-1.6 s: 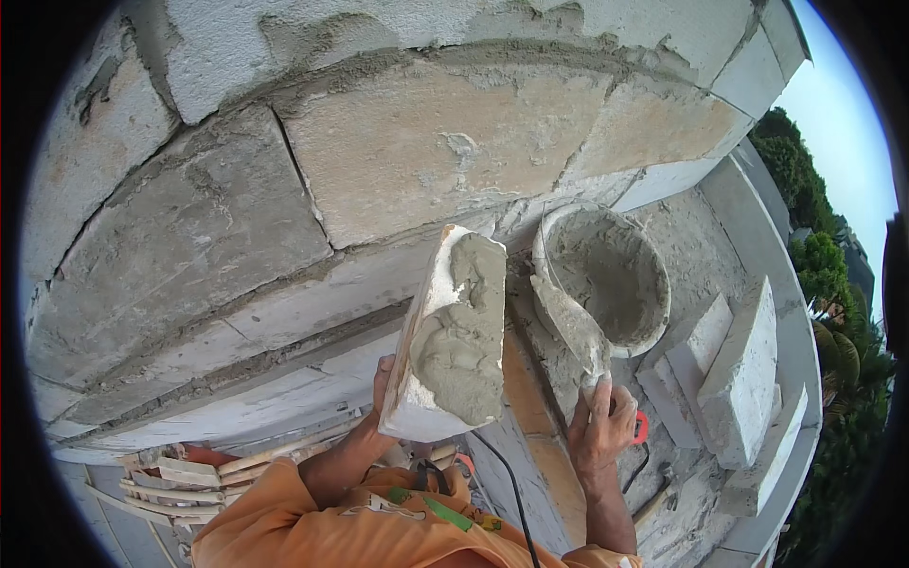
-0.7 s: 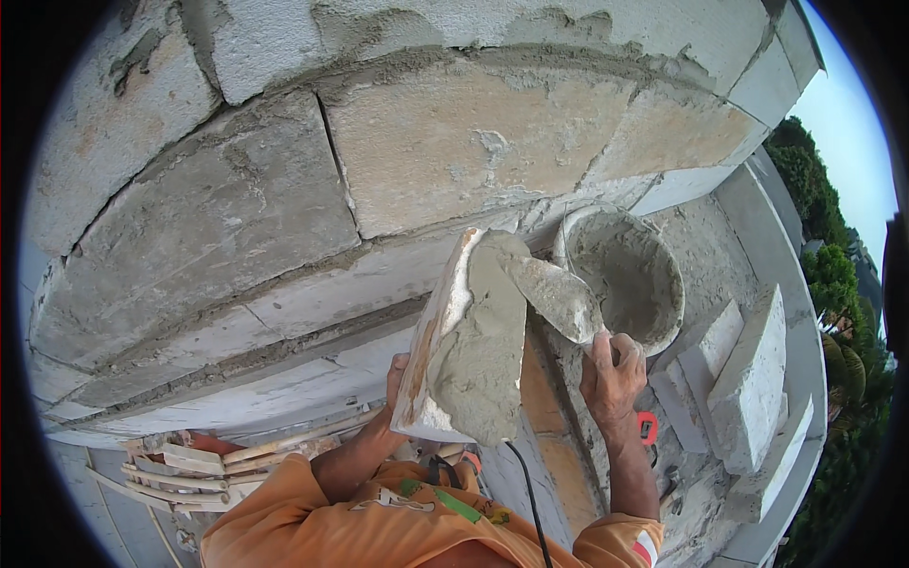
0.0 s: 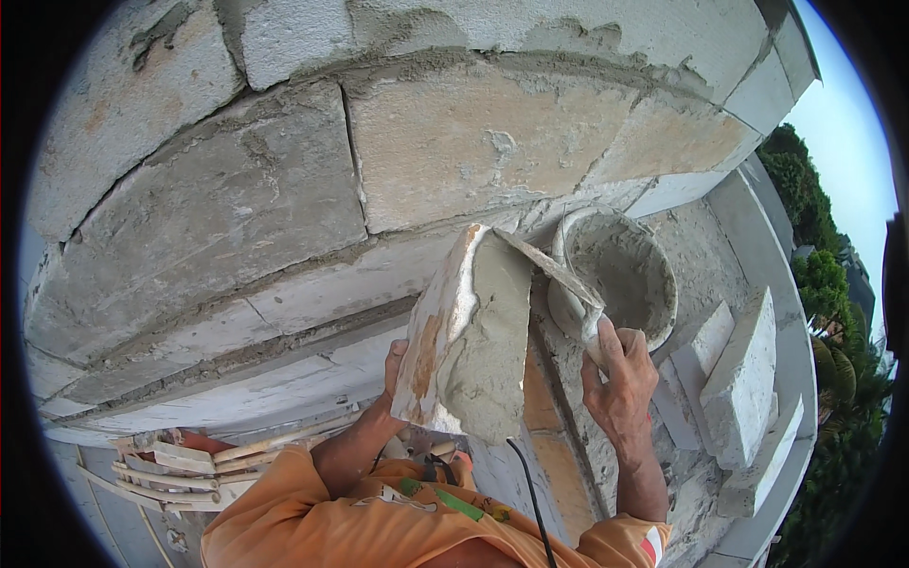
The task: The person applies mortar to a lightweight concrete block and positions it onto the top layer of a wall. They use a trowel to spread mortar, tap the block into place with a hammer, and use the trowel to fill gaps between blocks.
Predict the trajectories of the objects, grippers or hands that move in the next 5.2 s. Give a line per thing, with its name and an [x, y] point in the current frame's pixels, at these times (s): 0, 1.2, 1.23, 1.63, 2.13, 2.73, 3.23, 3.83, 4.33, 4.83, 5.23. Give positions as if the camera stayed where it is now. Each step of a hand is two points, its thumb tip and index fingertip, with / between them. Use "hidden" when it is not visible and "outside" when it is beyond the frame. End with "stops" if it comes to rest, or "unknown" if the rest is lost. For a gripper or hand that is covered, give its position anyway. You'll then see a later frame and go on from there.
rust-stained white concrete block: [459, 332] [461, 320] [461, 320] [460, 328] [459, 327] [502, 347] [666, 488] [667, 484] [673, 481] [678, 467] [682, 463]
wooden-handled trowel: [568, 284] [607, 324] [604, 327] [587, 352] [573, 361] [648, 464] [679, 561] [703, 526] [710, 528] [720, 516] [707, 538]
left hand: [408, 348]/[452, 329] [399, 334]/[444, 310] [399, 334]/[444, 311] [397, 337]/[443, 315] [393, 337]/[441, 317] [439, 355]/[495, 343] [592, 451]/[618, 438] [610, 479]/[615, 479] [612, 477]/[617, 474] [624, 483]/[612, 483] [595, 414]/[581, 408]
right hand: [591, 362]/[598, 318] [666, 401]/[657, 357] [665, 401]/[658, 356] [650, 404]/[645, 368] [637, 418]/[631, 380] [571, 489]/[587, 476] outside/[637, 549] [658, 549]/[668, 533] [660, 543]/[673, 530] [678, 517]/[687, 513] [671, 532]/[684, 529]

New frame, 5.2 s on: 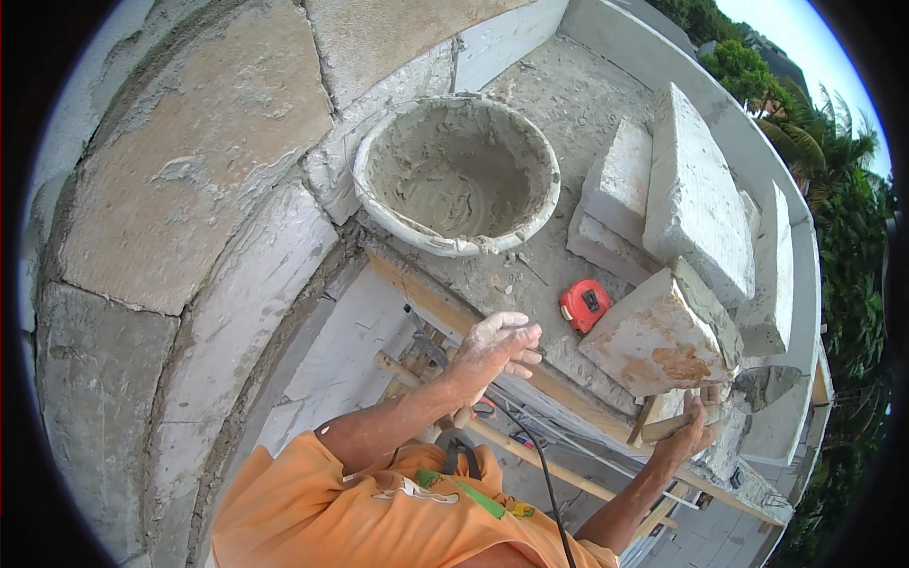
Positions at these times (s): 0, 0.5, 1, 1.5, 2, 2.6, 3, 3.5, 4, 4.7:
wooden-handled trowel: [744, 392] [733, 417] [725, 433] [440, 311] [384, 399] [170, 429] [127, 506] hidden hidden hidden
white mortar bucket: [456, 175] [456, 175] [441, 212] [369, 318] [319, 376] [259, 493] [235, 532] [231, 549] [225, 549] [223, 542]
left hand: [523, 330]/[516, 321] [389, 163]/[383, 166] [372, 250]/[352, 208] [336, 377]/[298, 307] [314, 432]/[263, 382] [266, 532]/[226, 503] outside/[223, 551] outside outside/[215, 565] outside/[210, 554]
right hand: [698, 402]/[713, 390] [686, 406]/[704, 402] [645, 430]/[668, 422] [498, 348]/[488, 322] [408, 418]/[403, 393] [249, 469]/[243, 430] [164, 527]/[160, 503] unknown

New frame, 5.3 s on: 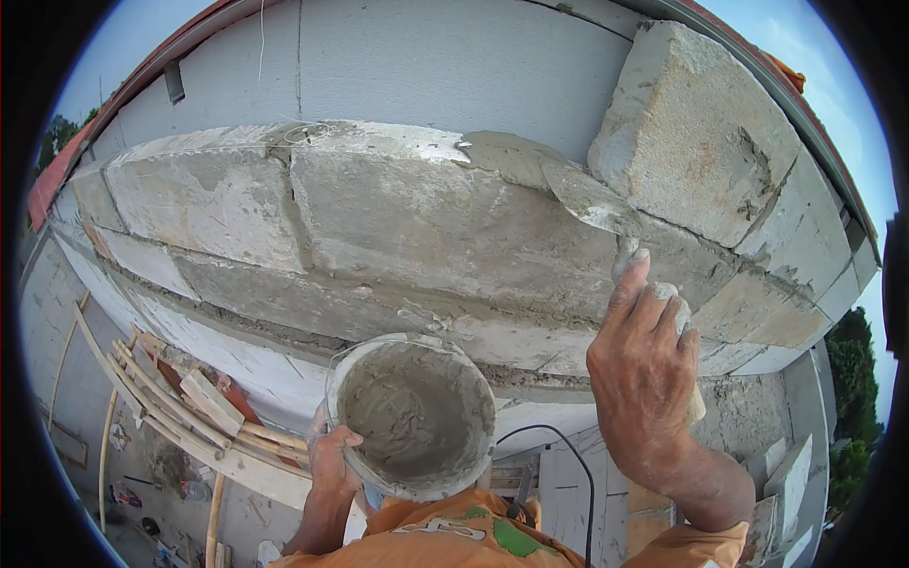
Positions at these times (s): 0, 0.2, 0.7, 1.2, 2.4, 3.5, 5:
wooden-handled trowel: [596, 206] [637, 232] [491, 155] [575, 131] [479, 185] [432, 443] [407, 145]
white mortar bucket: [411, 415] [412, 419] [430, 417] [407, 411] [398, 407] [416, 423] [370, 410]
left hand: [355, 439]/[348, 388] [355, 438]/[347, 389] [374, 435]/[368, 387] [355, 425]/[358, 374] [350, 427]/[345, 378] [397, 487]/[356, 433] [337, 461]/[305, 411]
right hand: [654, 327]/[647, 261] [677, 351]/[679, 285] [550, 275]/[544, 208] [690, 222]/[660, 176] [545, 291]/[518, 229] [468, 469]/[469, 453] [504, 236]/[473, 175]

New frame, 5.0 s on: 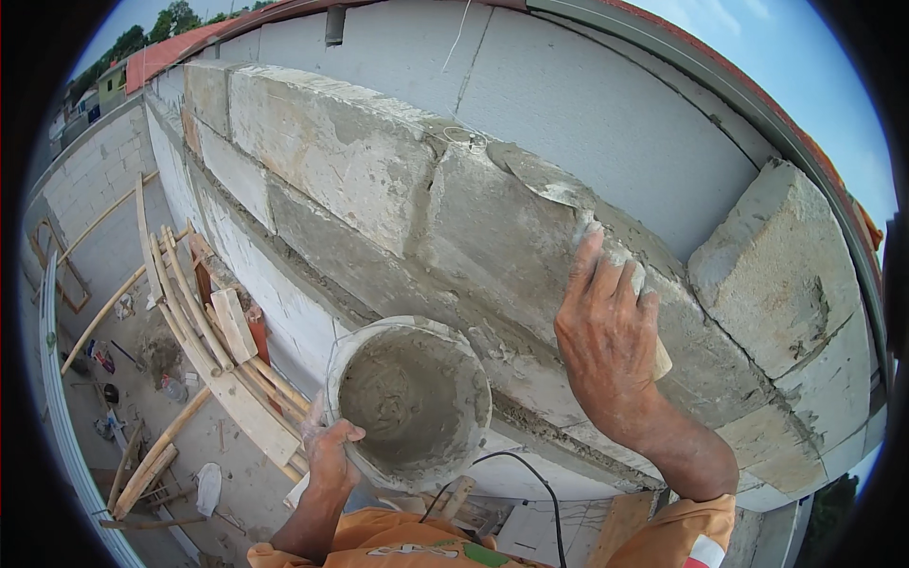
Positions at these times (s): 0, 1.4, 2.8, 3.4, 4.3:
wooden-handled trowel: [554, 189] [663, 266] [642, 247] [662, 284] [684, 351]
white mortar bucket: [409, 402] [425, 420] [411, 416] [427, 417] [438, 424]
left hand: [357, 433]/[348, 377] [368, 442]/[360, 388] [359, 439]/[349, 385] [362, 437]/[355, 388] [379, 440]/[371, 387]
right hand: [602, 301]/[601, 240] [690, 377]/[703, 322] [681, 360]/[687, 299] [691, 395]/[708, 343] [681, 436]/[709, 402]

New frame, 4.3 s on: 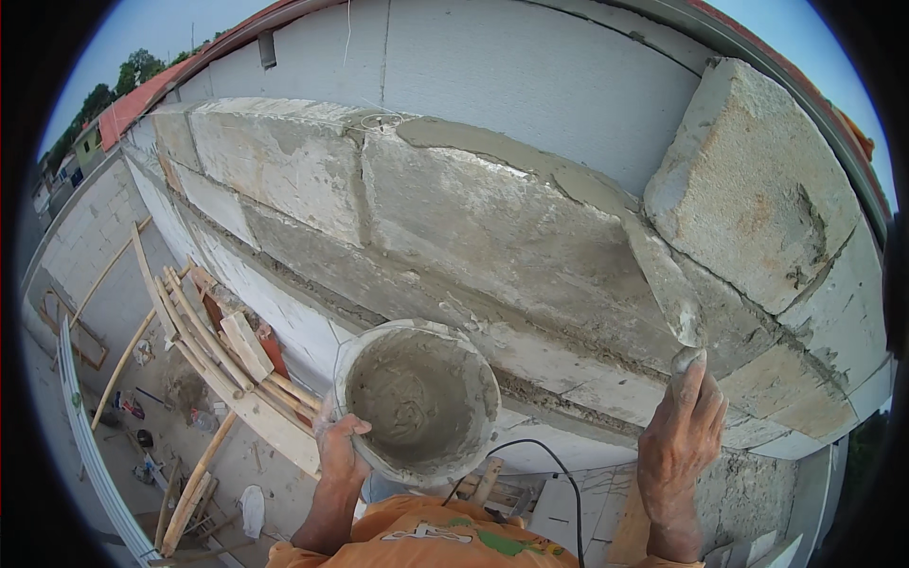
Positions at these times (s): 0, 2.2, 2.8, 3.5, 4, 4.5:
rust-stained white concrete block: hidden outside outside outside [724, 401] [604, 226]
wooden-handled trowel: [673, 298] [745, 515] [745, 515] [745, 515] [745, 515] hidden
white mortar bucket: [416, 402] [744, 472] [740, 495] [742, 487] stops
left hand: [366, 424]/[355, 374] [729, 421]/[735, 415] [738, 447]/[735, 446] [692, 567]/[713, 512] [654, 448]/[655, 395] [434, 307]/[432, 195]
right hand: [676, 393]/[700, 352] [737, 542]/[761, 538] outside unknown

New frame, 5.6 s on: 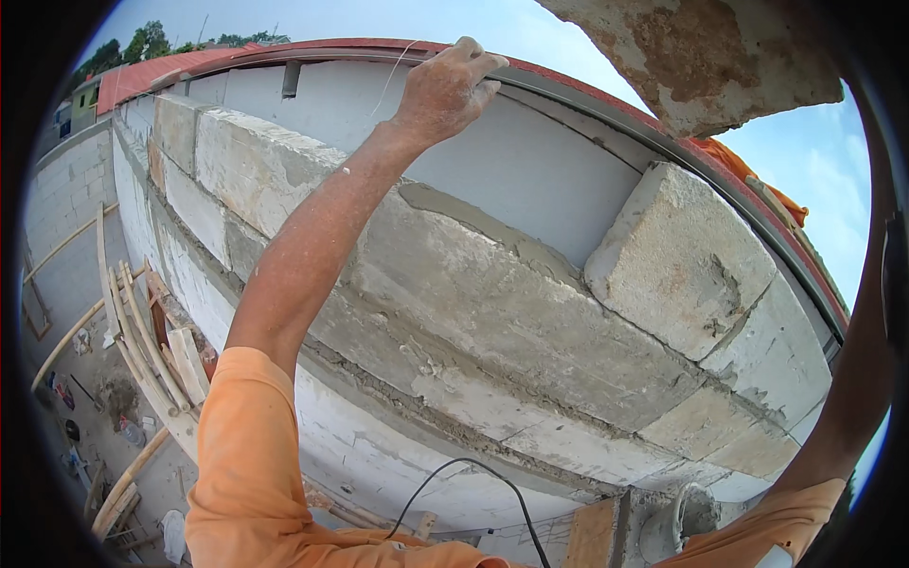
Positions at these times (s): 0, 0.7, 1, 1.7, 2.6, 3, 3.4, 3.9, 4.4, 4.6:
rust-stained white concrete block: [703, 54] [627, 47] [614, 43] [560, 117] [540, 164] [544, 179] [542, 184] [543, 186] [539, 180] [541, 177]
thin white string line: [418, 43] [390, 50] [393, 52] [475, 88] [486, 85] [493, 93] [486, 92] [428, 78] stops
left hand: [496, 83]/[500, 58] [469, 91]/[477, 69] [462, 87]/[476, 74] [445, 102]/[463, 86] [441, 99]/[459, 82] [451, 104]/[462, 88] [454, 105]/[468, 89] [422, 156]/[413, 125] [490, 150]/[472, 136] [494, 162]/[473, 140]
right hand: [733, 283]/[731, 146] [645, 206]/[627, 92] [679, 217]/[665, 102] [603, 184]/[591, 91] [550, 174]/[540, 98] [540, 178]/[533, 109] [547, 176]/[545, 108] [543, 167]/[547, 104] [543, 145]/[550, 107] [575, 115]/[579, 93]

